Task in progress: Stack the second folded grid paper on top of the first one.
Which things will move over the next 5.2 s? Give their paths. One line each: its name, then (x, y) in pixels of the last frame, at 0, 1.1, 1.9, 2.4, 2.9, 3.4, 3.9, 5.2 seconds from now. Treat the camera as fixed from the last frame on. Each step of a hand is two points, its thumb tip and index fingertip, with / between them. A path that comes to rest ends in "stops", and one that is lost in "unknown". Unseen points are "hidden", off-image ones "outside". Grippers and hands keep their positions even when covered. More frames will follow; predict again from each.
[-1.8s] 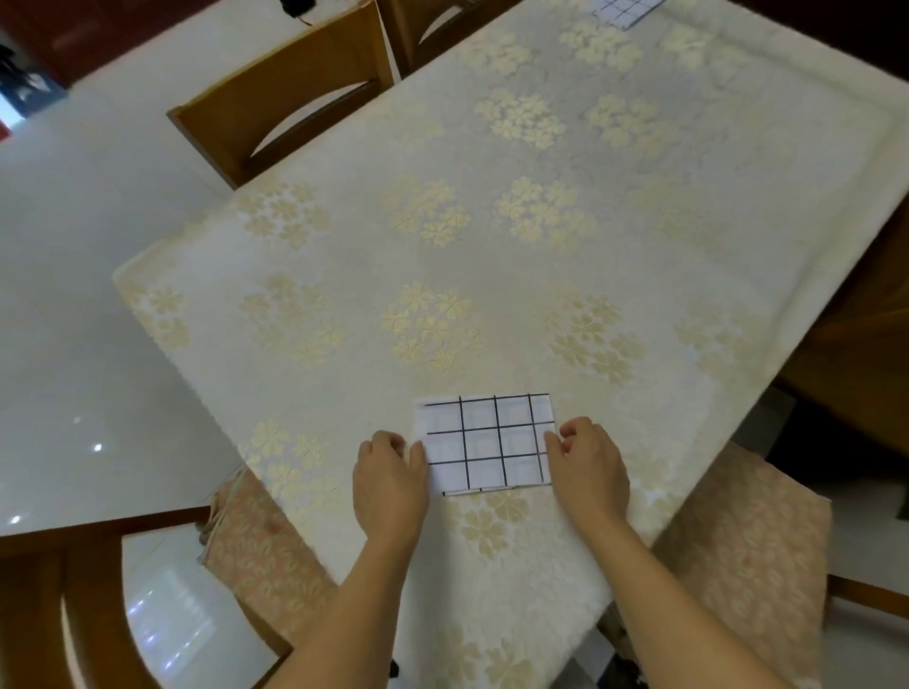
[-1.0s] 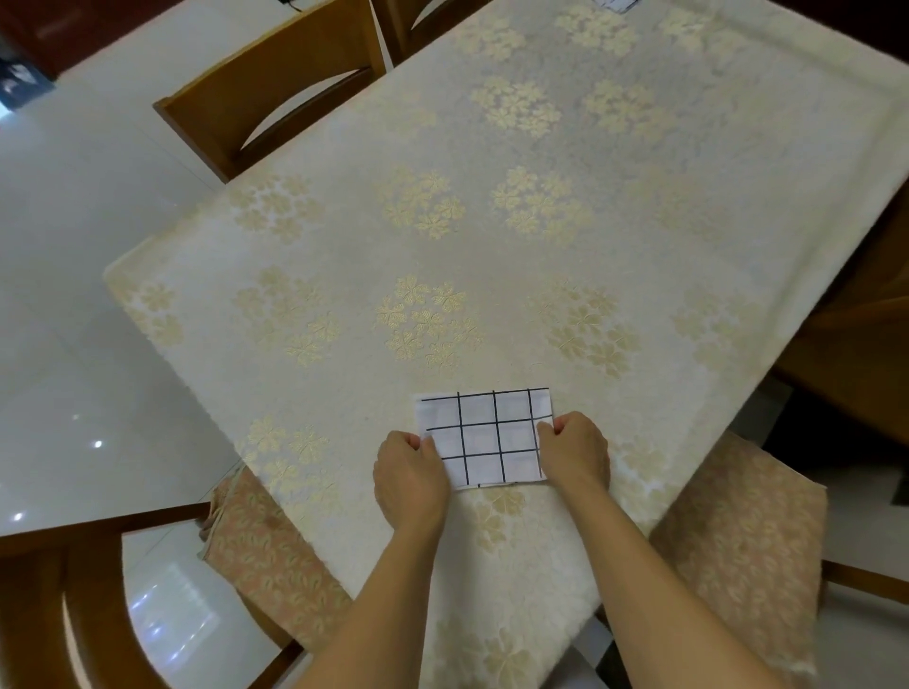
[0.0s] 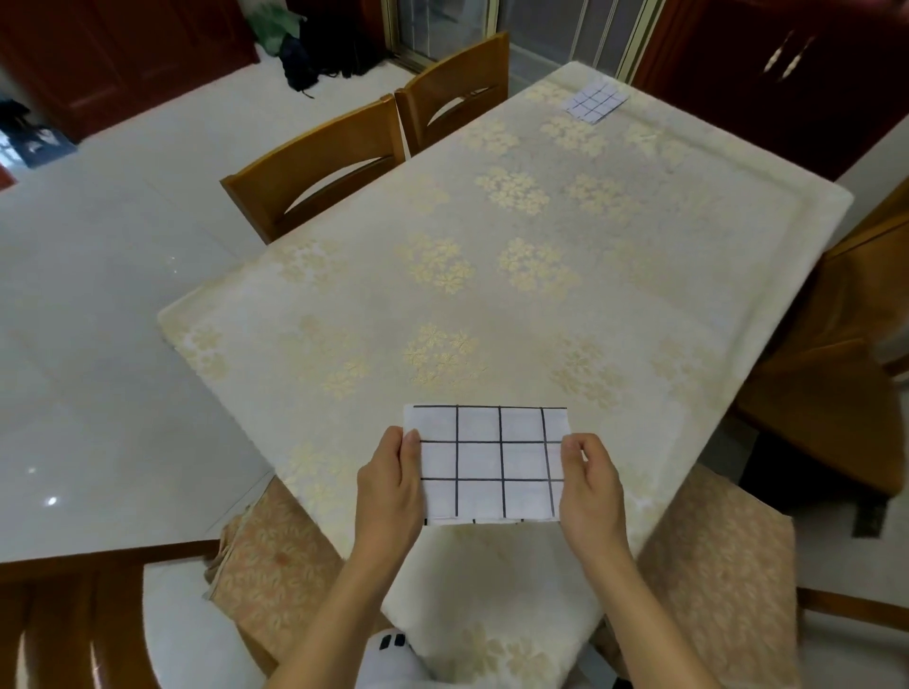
folded white grid paper: (487, 465) outside outside hidden outside outside outside outside
left hand: (411, 432)/(413, 469) outside unknown
right hand: (567, 441)/(554, 459) outside outside outside outside outside outside outside

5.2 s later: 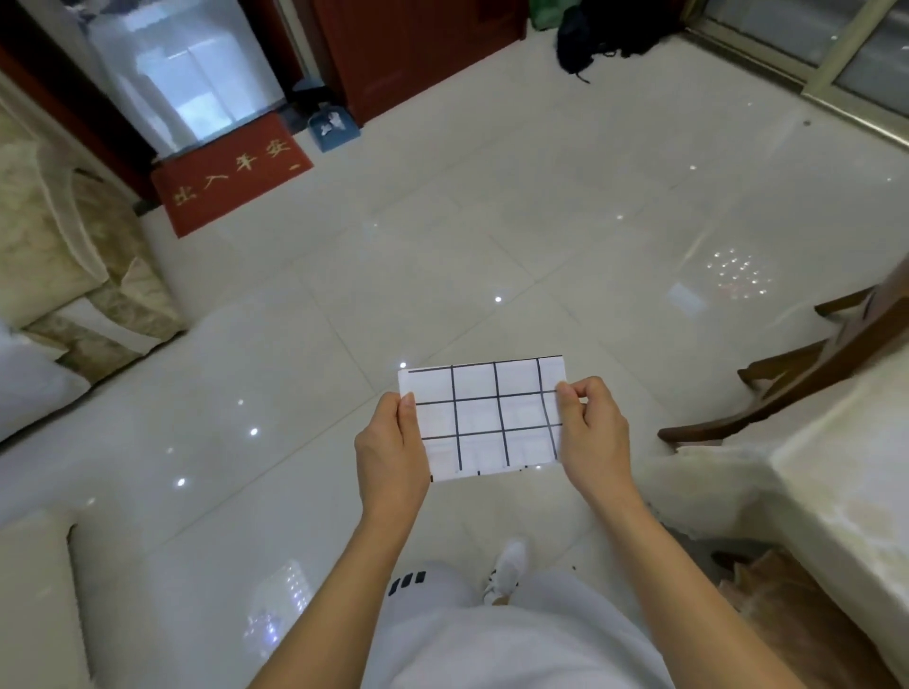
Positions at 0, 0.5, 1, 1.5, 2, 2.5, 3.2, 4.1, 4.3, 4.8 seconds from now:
folded white grid paper: (483, 418) (551, 310) (560, 177) (610, 140) (770, 88) (863, 67) outside outside outside outside
left hand: (403, 398)/(411, 435) (486, 280)/(491, 307) (510, 147)/(508, 176) (570, 111)/(562, 127) (728, 56)/(721, 69) (825, 31)/(814, 48) outside outside outside outside
right hand: (567, 386)/(564, 408) (631, 297)/(624, 317) (630, 169)/(622, 189) (676, 143)/(665, 158) (839, 98)/(827, 111) outside outside outside outside outside

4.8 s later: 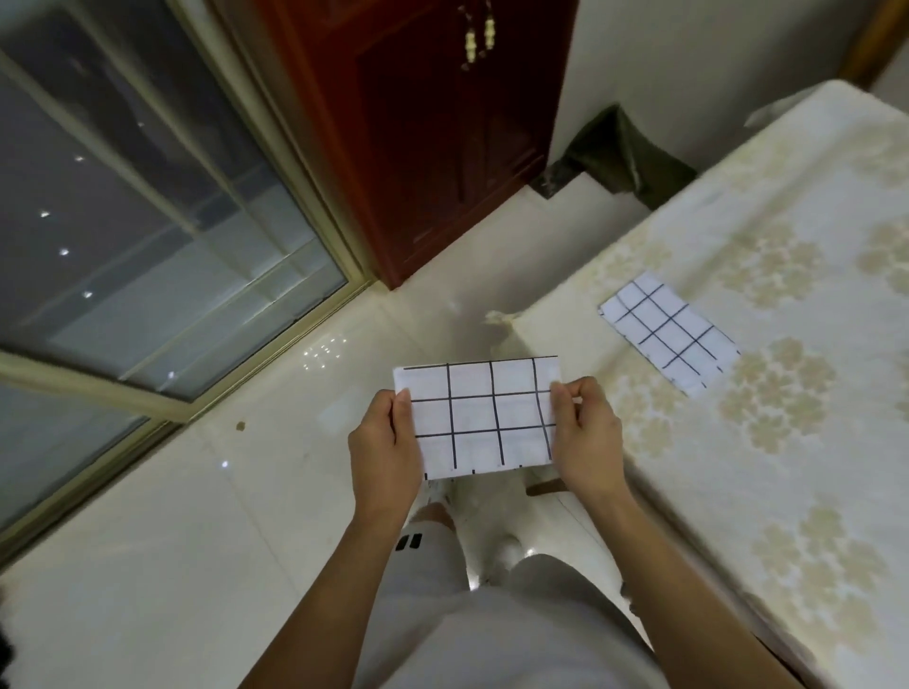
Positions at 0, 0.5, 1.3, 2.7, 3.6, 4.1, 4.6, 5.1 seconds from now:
folded white grid paper: (477, 416) (559, 302) (687, 297) (700, 316) (673, 333) stops
left hand: (402, 395)/(414, 420) (509, 251)/(505, 277) (649, 238)/(632, 256) (659, 315)/(671, 299) (633, 351)/(644, 318) (615, 373)/(624, 335) (627, 358)/(631, 324) (612, 363)/(615, 325)
right hand: (560, 385)/(559, 408) (643, 307)/(629, 326) (777, 326)/(763, 337) (758, 365)/(769, 360) (645, 370)/(688, 364) (632, 382)/(675, 384) (638, 373)/(682, 370) (633, 376)/(681, 375)

